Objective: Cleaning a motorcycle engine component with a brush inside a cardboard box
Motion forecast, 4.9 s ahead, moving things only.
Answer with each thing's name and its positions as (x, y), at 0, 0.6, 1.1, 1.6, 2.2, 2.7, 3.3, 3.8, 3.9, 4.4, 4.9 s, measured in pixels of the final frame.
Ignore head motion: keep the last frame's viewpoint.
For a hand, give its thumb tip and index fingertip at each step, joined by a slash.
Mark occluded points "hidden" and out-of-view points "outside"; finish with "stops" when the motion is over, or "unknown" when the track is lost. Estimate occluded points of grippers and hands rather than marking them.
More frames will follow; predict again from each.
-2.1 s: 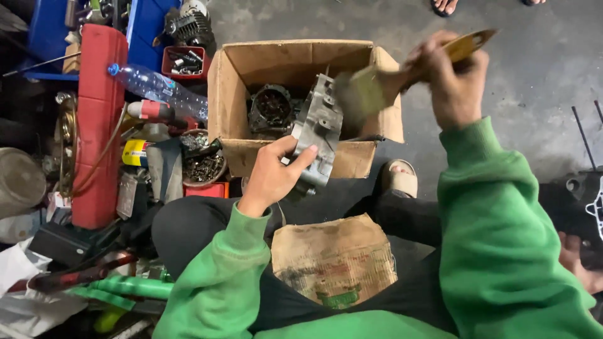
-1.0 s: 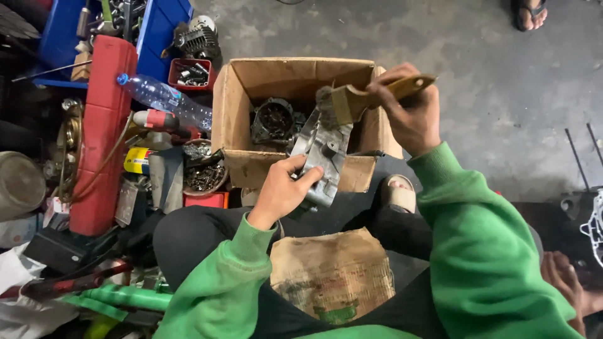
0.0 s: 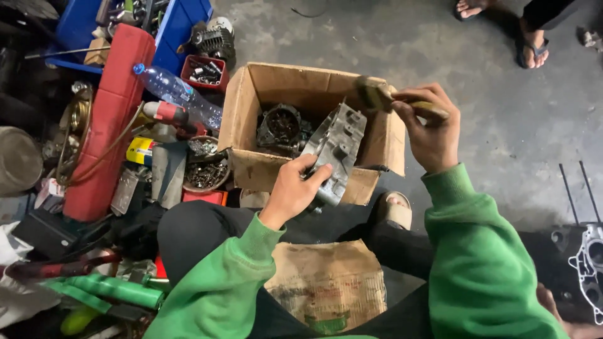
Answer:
wooden-handled paintbrush: (396, 101) (413, 115) (413, 104) (406, 116) (403, 109) (411, 103) (407, 112) (399, 138) (409, 116) (408, 113) (396, 140)
left hand: (328, 167)/(319, 167) (328, 166)/(315, 178) (327, 161)/(312, 179) (323, 163)/(306, 179) (319, 162)/(301, 179) (315, 160)/(302, 179) stops
right hand: (396, 99)/(397, 95) (421, 94)/(418, 105) (426, 90)/(420, 101) (420, 90)/(410, 112) (419, 89)/(411, 108) (426, 89)/(419, 106) (421, 98)/(419, 110) (414, 106)/(409, 123) (417, 101)/(412, 118) (418, 101)/(411, 115) (415, 112)/(403, 131)

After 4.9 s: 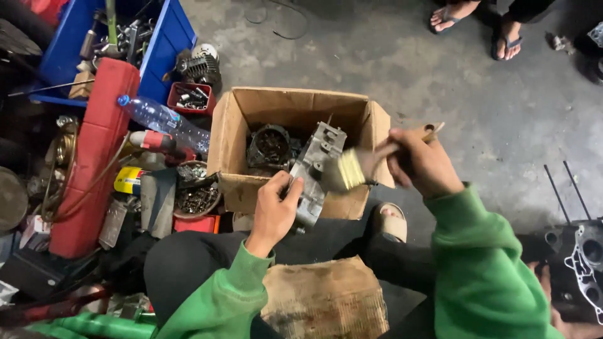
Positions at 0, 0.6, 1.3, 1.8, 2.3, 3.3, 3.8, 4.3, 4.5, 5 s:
silver engine crankcase half: (315, 173) (314, 172) (321, 177) (323, 175) (323, 175) (322, 165) stops
wooden-handled paintbrush: (377, 157) (387, 137) (379, 139) (371, 121) (375, 124) (398, 127) (397, 147) (394, 146) (410, 116) (407, 131)
left hand: (299, 178)/(289, 200) (299, 175)/(296, 198) (316, 185)/(310, 203) (315, 183)/(308, 203) (316, 185)/(311, 198) (330, 193)/(314, 173) (329, 190)/(310, 161) (328, 187)/(307, 158) (326, 187)/(306, 158) (311, 174)/(303, 156)
right hand: (393, 130)/(383, 148) (400, 124)/(391, 139) (393, 122)/(379, 130) (373, 120)/(368, 118) (391, 114)/(372, 115) (416, 111)/(404, 127) (418, 119)/(404, 135) (420, 117)/(409, 134) (420, 104)/(415, 116) (427, 111)/(413, 125)

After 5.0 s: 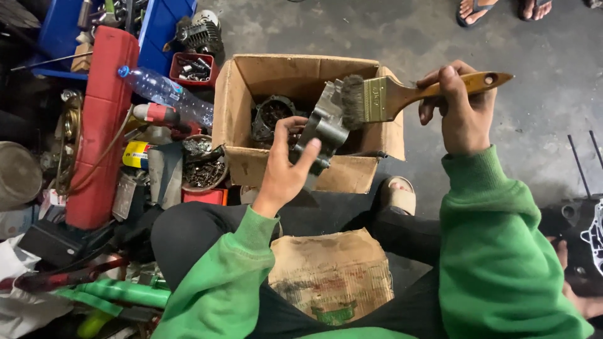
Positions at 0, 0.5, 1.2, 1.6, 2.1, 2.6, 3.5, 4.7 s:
silver engine crankcase half: (324, 129) (322, 132) (323, 129) (323, 130) (285, 134) (287, 141) (322, 156) (293, 133)
wooden-handled paintbrush: (419, 93) (418, 95) (414, 93) (424, 94) (428, 90) (423, 96) (433, 110) (387, 112)
left hand: (315, 143)/(306, 124) (294, 136)/(300, 140) (312, 145)/(311, 135) (309, 143)/(308, 136) (270, 135)/(266, 124) (258, 151)/(257, 139) (284, 123)/(287, 109) (287, 114)/(280, 103)
right hand: (444, 68)/(426, 87) (438, 71)/(425, 90) (432, 73)/(420, 88) (443, 72)/(430, 88) (448, 69)/(436, 83) (429, 80)/(427, 91) (429, 96)/(431, 105) (385, 104)/(388, 116)

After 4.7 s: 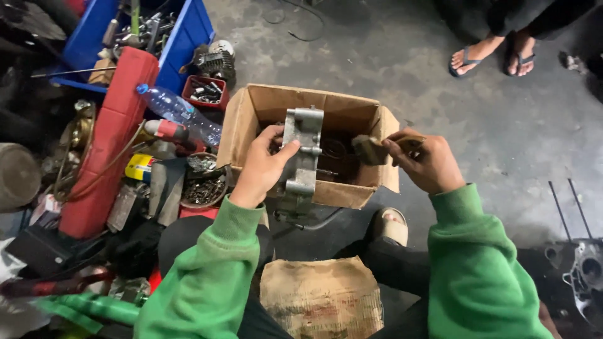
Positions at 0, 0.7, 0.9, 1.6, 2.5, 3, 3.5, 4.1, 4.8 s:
silver engine crankcase half: (301, 158) (304, 158) (307, 164) (309, 163) (346, 170) (339, 169) (342, 170) (336, 163) (318, 161)
wooden-handled paintbrush: (388, 148) (453, 129) (381, 142) (388, 143) (420, 140) (371, 140) (378, 141) (406, 137) (404, 154)
left hand: (299, 141)/(292, 131) (299, 139)/(287, 135) (301, 138)/(285, 133) (302, 139)/(288, 137) (335, 148)/(340, 147) (336, 160)/(333, 147) (341, 160)/(339, 149) (332, 156)/(331, 141) (315, 142)/(316, 136)
right hand: (387, 141)/(388, 151) (513, 121)/(473, 125) (417, 129)/(391, 130) (420, 128)/(400, 130) (419, 151)/(416, 136) (380, 153)/(375, 136) (383, 147)/(376, 134) (414, 136)/(404, 133) (414, 142)/(403, 149)

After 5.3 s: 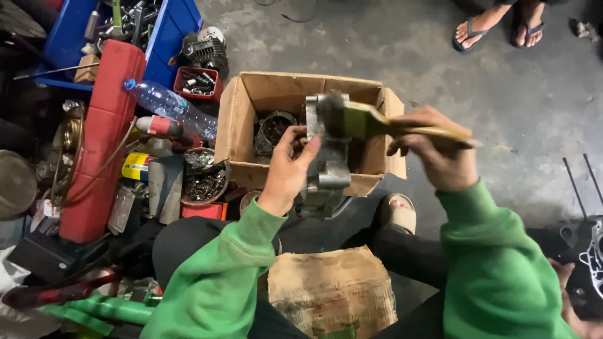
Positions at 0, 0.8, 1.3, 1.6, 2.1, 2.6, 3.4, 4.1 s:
wooden-handled paintbrush: (391, 127) (398, 114) (434, 97) (421, 104) (406, 138) (439, 95) (396, 123) (352, 132)
right hand: (402, 134)/(396, 121) (405, 123)/(396, 122) (436, 113)/(427, 104) (423, 110)/(413, 98) (447, 121)/(431, 122) (454, 103)/(445, 99) (416, 131)/(408, 115) (353, 139)/(349, 126)

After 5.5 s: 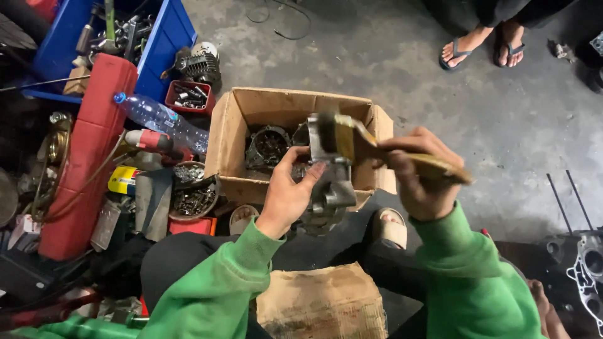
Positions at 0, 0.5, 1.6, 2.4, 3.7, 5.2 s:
silver engine crankcase half: (329, 173) (309, 171) (303, 152) (302, 147) (307, 144) (309, 142)
wooden-handled paintbrush: (384, 152) (398, 151) (378, 136) (379, 144) (357, 128) (382, 125)
left hand: (321, 158)/(312, 149) (300, 153)/(300, 145) (295, 143)/(275, 138) (306, 186)/(289, 160) (317, 184)/(304, 171) (313, 181)/(299, 174)
right hand: (390, 150)/(378, 143) (400, 144)/(391, 148) (388, 141)/(377, 133) (391, 140)/(369, 135) (356, 128)/(353, 117) (392, 126)/(388, 117)

